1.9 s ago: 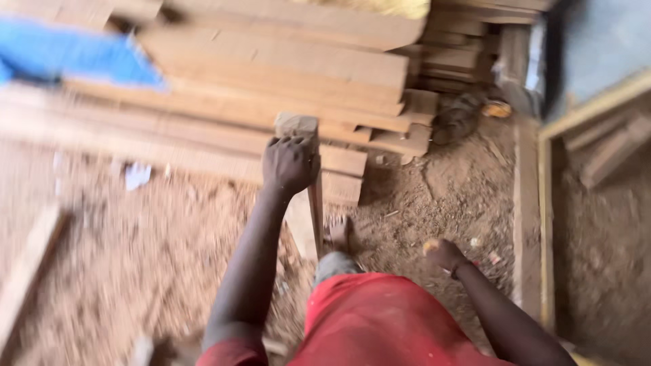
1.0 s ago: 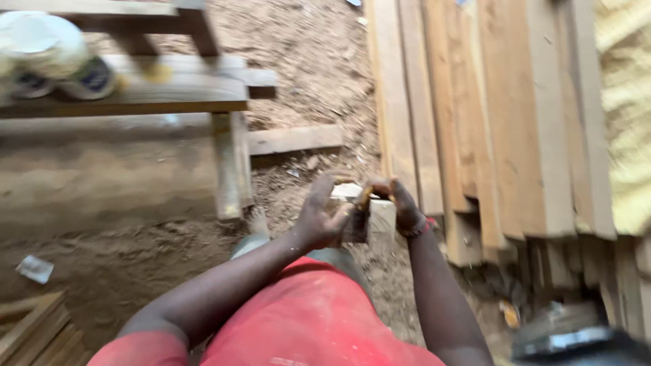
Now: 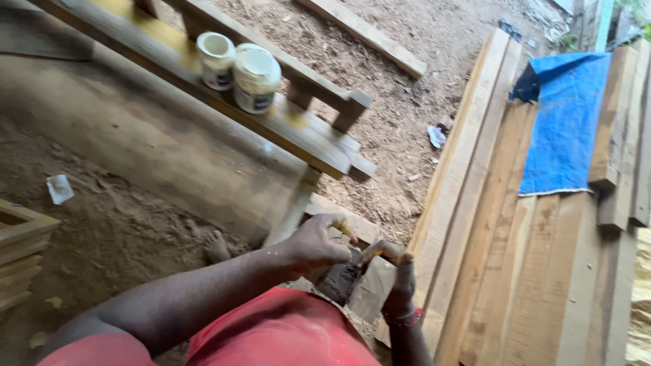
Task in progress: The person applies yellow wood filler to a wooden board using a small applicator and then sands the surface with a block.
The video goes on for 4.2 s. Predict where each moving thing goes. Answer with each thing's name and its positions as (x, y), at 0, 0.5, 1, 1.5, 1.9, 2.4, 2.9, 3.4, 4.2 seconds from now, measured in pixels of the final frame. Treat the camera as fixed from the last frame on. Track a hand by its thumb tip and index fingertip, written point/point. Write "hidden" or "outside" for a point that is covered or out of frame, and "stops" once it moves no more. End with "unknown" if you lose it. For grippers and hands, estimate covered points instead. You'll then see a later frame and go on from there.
long pale wooden board with dark grain: (370, 289) (282, 225) (310, 229) (314, 227) (326, 237) (299, 218) (305, 200) (294, 195) (286, 228)
left hand: (352, 254)/(353, 241) (215, 195)/(220, 185) (182, 171)/(179, 174) (189, 160)/(184, 170) (194, 170)/(186, 178) (171, 117)/(169, 137) (201, 62)/(191, 68) (199, 65)/(195, 68) (140, 132)/(130, 146)
right hand: (411, 252)/(370, 255) (238, 176)/(241, 189) (212, 146)/(205, 151) (318, 255)/(342, 208) (334, 246)/(337, 225) (301, 237)/(315, 209) (320, 231)/(341, 218) (322, 237)/(344, 223) (297, 243)/(311, 217)

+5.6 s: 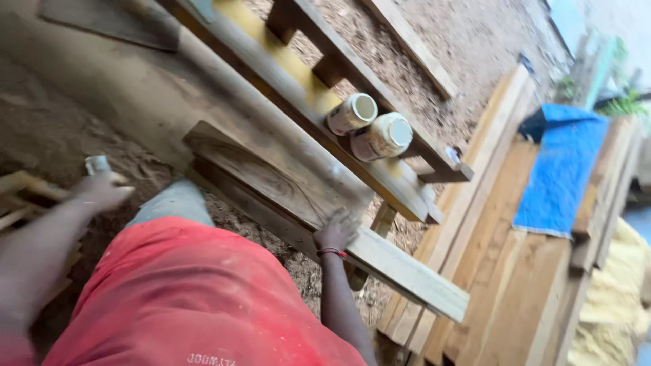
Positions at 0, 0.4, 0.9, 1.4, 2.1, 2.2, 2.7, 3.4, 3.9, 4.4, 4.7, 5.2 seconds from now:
long pale wooden board with dark grain: (323, 226) (357, 241) (349, 226) (349, 226) (349, 226) (349, 226) (349, 226) (345, 225) (320, 224) (382, 241) (401, 237) (348, 234)
small orange filler applicator: outside outside outside outside (279, 196) (278, 201) (285, 250) (312, 262) (370, 238) (395, 252) (387, 258) (373, 241)
left hand: (139, 189)/(134, 184) (115, 25)/(107, 11) (163, 3)/outside outside (267, 191)/(266, 197) (264, 199)/(260, 205) (212, 168)/(200, 165) (224, 119)/(223, 139) (213, 146)/(197, 162) (229, 138)/(203, 151) (254, 138)/(238, 135) (357, 220)/(363, 210)
right hand: (322, 228)/(346, 206) (276, 235)/(299, 214) (233, 240)/(257, 239) (219, 241)/(225, 239) (271, 203)/(281, 194) (272, 207)/(281, 200) (287, 250)/(295, 243) (304, 266)/(315, 263) (360, 238)/(368, 235) (384, 252)/(390, 249) (381, 260)/(386, 254) (365, 245)/(376, 234)

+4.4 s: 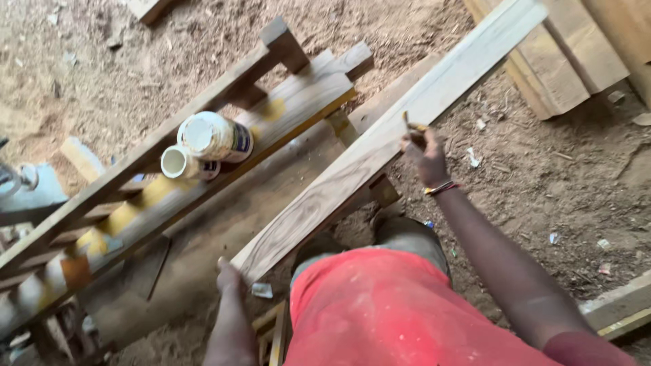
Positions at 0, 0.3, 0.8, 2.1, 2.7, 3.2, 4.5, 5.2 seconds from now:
long pale wooden board with dark grain: (381, 147) (374, 131) (369, 169) (359, 185) (353, 181) (370, 176) (364, 190) (359, 182)
small orange filler applicator: (410, 129) (414, 144) (370, 163) (414, 139) (453, 107) (503, 87) (430, 166) (484, 83)
left hand: (219, 253)/(231, 272) (216, 239)/(213, 250) (342, 165)/(336, 150) (352, 172)/(352, 162) (350, 167)/(347, 160) (348, 166)/(346, 159) (351, 166)/(331, 146) (461, 127)/(430, 71)
right hand: (405, 143)/(408, 128) (413, 154)/(413, 137) (376, 172)/(370, 149) (421, 149)/(412, 129) (460, 117)/(446, 95) (505, 95)/(497, 80) (436, 147)/(422, 149) (485, 92)/(481, 68)

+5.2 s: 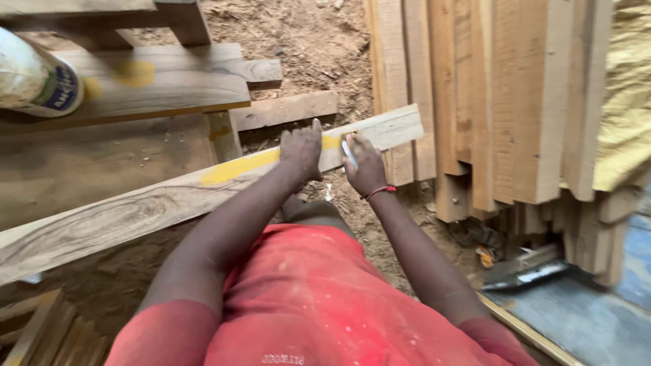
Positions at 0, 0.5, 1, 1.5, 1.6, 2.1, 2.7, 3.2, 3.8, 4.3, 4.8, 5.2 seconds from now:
long pale wooden board with dark grain: (209, 191) (202, 193) (212, 188) (216, 186) (216, 183) (216, 180) (208, 186) (226, 185) (228, 181) stops
small orange filler applicator: (349, 154) (345, 148) (376, 150) (397, 157) (407, 151) (399, 161) (388, 142) (421, 151) (413, 160) (417, 150) (401, 147) (448, 140)
left hand: (320, 181)/(314, 121) (308, 181)/(301, 145) (308, 183)/(303, 150) (310, 187)/(304, 154) (312, 186)/(305, 152) (312, 187)/(303, 151) (307, 188)/(301, 154) (310, 198)/(308, 140) (314, 188)/(318, 140) (310, 188)/(317, 140) (314, 190)/(316, 140) (310, 186)/(317, 138)
right hand: (347, 159)/(352, 138) (341, 157)/(342, 144) (374, 156)/(374, 138) (398, 158)/(398, 142) (403, 159)/(405, 141) (408, 165)/(390, 161) (399, 150)/(391, 152) (423, 153)/(420, 138) (415, 162)/(414, 152) (415, 157)/(413, 145) (418, 152)/(402, 147) (449, 148)/(438, 138)

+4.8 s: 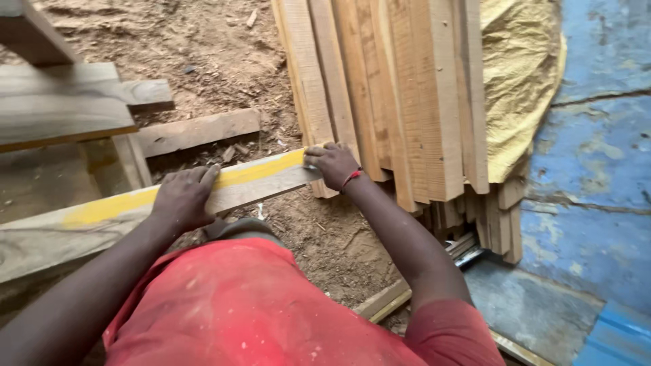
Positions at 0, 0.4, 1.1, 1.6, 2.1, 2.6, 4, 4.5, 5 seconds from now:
long pale wooden board with dark grain: (107, 222) (103, 221) (92, 228) (98, 232) (96, 228) (103, 232) (111, 227) stops
small orange filler applicator: (310, 163) (355, 152) (292, 175) (313, 171) (333, 169) (286, 175) (295, 179) (305, 187) (304, 177)
left hand: (216, 220)/(213, 167) (212, 216)/(213, 165) (211, 208)/(214, 163) (215, 214)/(211, 168) (208, 212)/(207, 165) (218, 213)/(208, 166) (219, 207)/(218, 165) (214, 217)/(210, 167) (211, 215)/(212, 173)
right hand: (327, 167)/(312, 162) (357, 159)/(345, 151) (291, 183)/(288, 165) (309, 179)/(309, 163) (334, 177)/(330, 159) (287, 180)/(284, 180) (292, 173)/(300, 180) (297, 195)/(307, 182) (302, 173)/(311, 178)

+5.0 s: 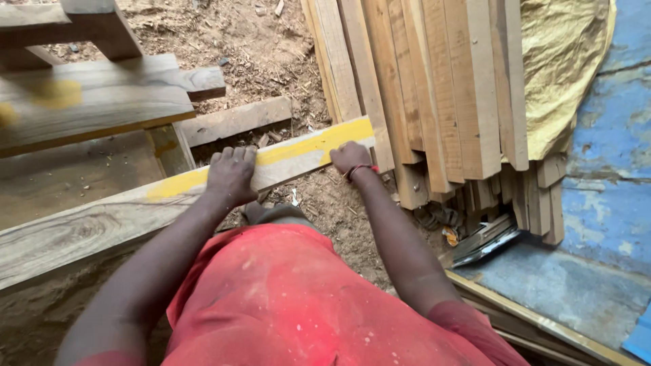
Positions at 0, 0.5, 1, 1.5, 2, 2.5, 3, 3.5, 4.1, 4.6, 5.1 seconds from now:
long pale wooden board with dark grain: (168, 201) (166, 200) (168, 200) (151, 197) (157, 203) (165, 198) (172, 198) (152, 197) (135, 209) (159, 207) (158, 225)
small orange filler applicator: (335, 156) (304, 186) (305, 182) (327, 174) (298, 165) (342, 139) (287, 182) (286, 184) (253, 192) (248, 205) (238, 201)
left hand: (251, 192)/(250, 151) (249, 193)/(247, 154) (258, 185)/(256, 139) (248, 185)/(246, 139) (251, 187)/(250, 150) (250, 191)/(249, 150) (257, 195)/(245, 148) (216, 206)/(202, 169) (89, 245)/(16, 236) (182, 218)/(166, 187) (153, 246)/(144, 199)
right hand: (332, 151)/(341, 156) (303, 189)/(308, 171) (304, 186)/(309, 175) (324, 179)/(326, 165) (296, 162)/(305, 172) (339, 129)/(344, 138) (292, 176)/(295, 180) (288, 179)/(278, 174) (251, 179)/(240, 184) (245, 199)/(238, 190) (230, 210)/(240, 195)

